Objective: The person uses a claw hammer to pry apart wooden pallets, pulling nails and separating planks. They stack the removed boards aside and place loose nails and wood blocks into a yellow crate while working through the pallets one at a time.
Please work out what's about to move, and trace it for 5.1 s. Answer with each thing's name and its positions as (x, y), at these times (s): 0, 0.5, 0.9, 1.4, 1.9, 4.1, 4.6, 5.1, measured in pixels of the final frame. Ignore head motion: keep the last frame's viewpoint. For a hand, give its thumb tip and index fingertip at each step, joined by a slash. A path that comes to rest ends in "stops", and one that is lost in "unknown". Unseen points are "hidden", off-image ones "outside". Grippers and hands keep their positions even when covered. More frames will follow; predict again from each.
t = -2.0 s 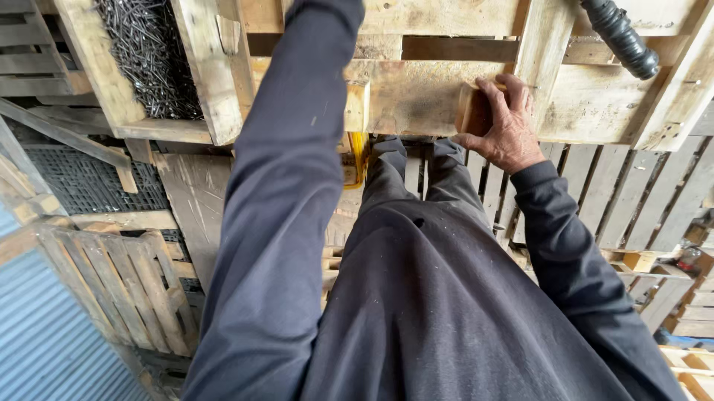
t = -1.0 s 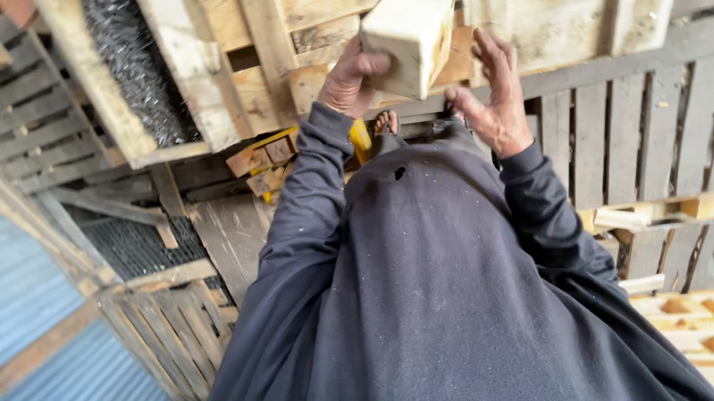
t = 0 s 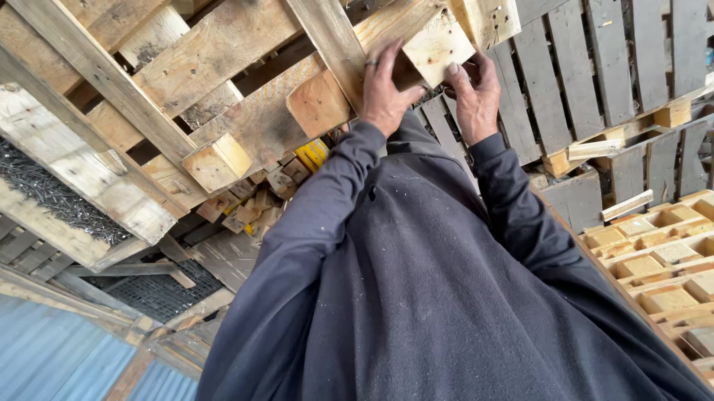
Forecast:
pale wooden block: (436, 49) (423, 42) (452, 40) (434, 18) (434, 18) hidden hidden hidden
weathered grey-brown plank: hidden hidden hidden hidden outside hidden (328, 102) (335, 113)
left hand: (429, 92)/(402, 37) (409, 76)/(406, 69) (436, 86)/(416, 18) (358, 48)/(330, 23) (345, 32)/(334, 19) unknown
right hand: (454, 66)/(470, 45) (432, 63)/(461, 12) (459, 63)/(485, 28) outside outside (435, 146)/(431, 134) (458, 101)/(482, 66) (427, 91)/(437, 54)

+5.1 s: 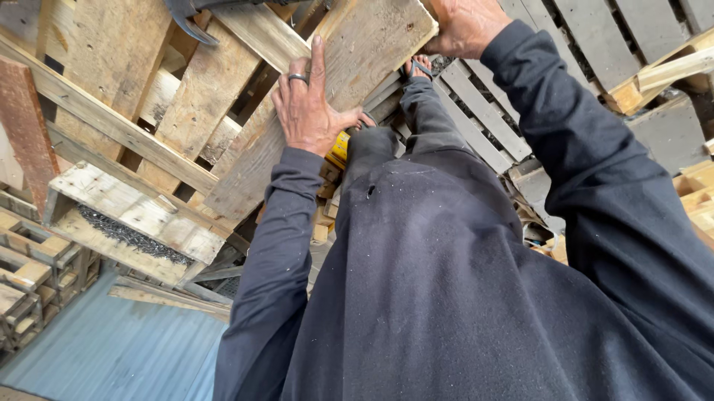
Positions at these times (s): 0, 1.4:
left hand: (368, 117)/(316, 39) (426, 70)/outside
right hand: (415, 52)/(416, 9) (416, 53)/outside

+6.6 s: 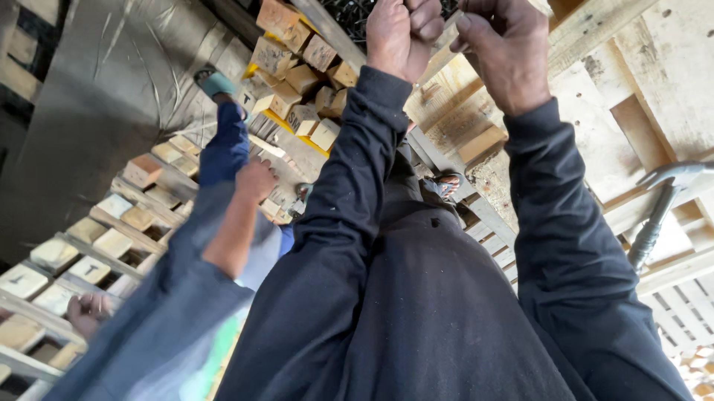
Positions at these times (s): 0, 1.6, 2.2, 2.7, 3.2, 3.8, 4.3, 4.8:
black-handled claw hammer: (658, 214) hidden (523, 369) (535, 358) (569, 399) outside (530, 341) (555, 377)
handful of nails: (430, 25) hidden hidden hidden (543, 283) (576, 284) hidden hidden
left hand: outside (562, 243)/(562, 238) (562, 279)/(552, 269) (552, 290)/(542, 278) (551, 290)/(540, 279) (573, 289)/(586, 287) (515, 282)/(583, 270) (515, 283)/(558, 260)

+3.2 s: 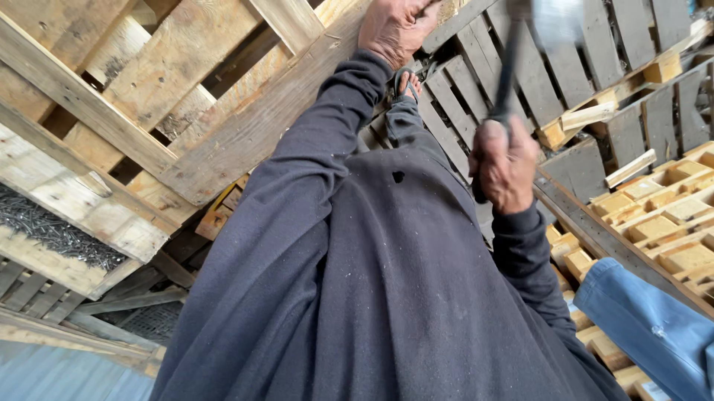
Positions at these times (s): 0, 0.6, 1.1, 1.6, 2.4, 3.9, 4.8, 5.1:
black-handled claw hammer: (508, 84) (543, 92) (478, 71) (515, 64) hidden (468, 73) (440, 41) (449, 54)
handful of nails: (424, 11) outside hidden hidden outside hidden outside (382, 4)
left hand: outside/(420, 14) outside (399, 69)/outside (413, 60)/outside outside outside outside outside
right hand: (495, 113)/(484, 124) (509, 138)/(484, 141) (448, 119)/(436, 136) (477, 117)/(471, 129) outside (465, 100)/(460, 111) (440, 80)/(439, 87) (444, 91)/(443, 109)

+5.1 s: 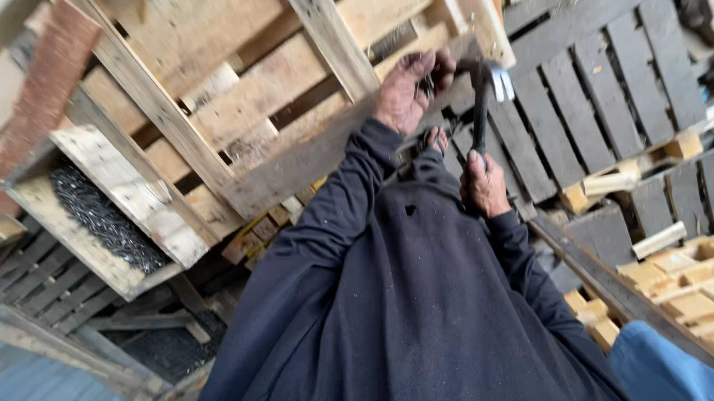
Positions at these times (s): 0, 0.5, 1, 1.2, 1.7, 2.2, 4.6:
black-handled claw hammer: (480, 125) (482, 128) (481, 137) (485, 136) (549, 115) (594, 100) hidden
handful of nails: (427, 84) (416, 81) (435, 72) (442, 69) (460, 60) hidden hidden
left hand: (427, 60)/(437, 60) (417, 62)/(417, 73) (443, 61)/(443, 64) (453, 65)/(451, 56) (452, 58)/(450, 58) (403, 37)/(396, 36) (317, 180)/(271, 160)
right hand: (472, 153)/(470, 169) (474, 157)/(471, 171) (475, 167)/(472, 179) (480, 171)/(477, 185) (537, 161)/(521, 164) (582, 154)/(557, 166) (407, 146)/(398, 133)

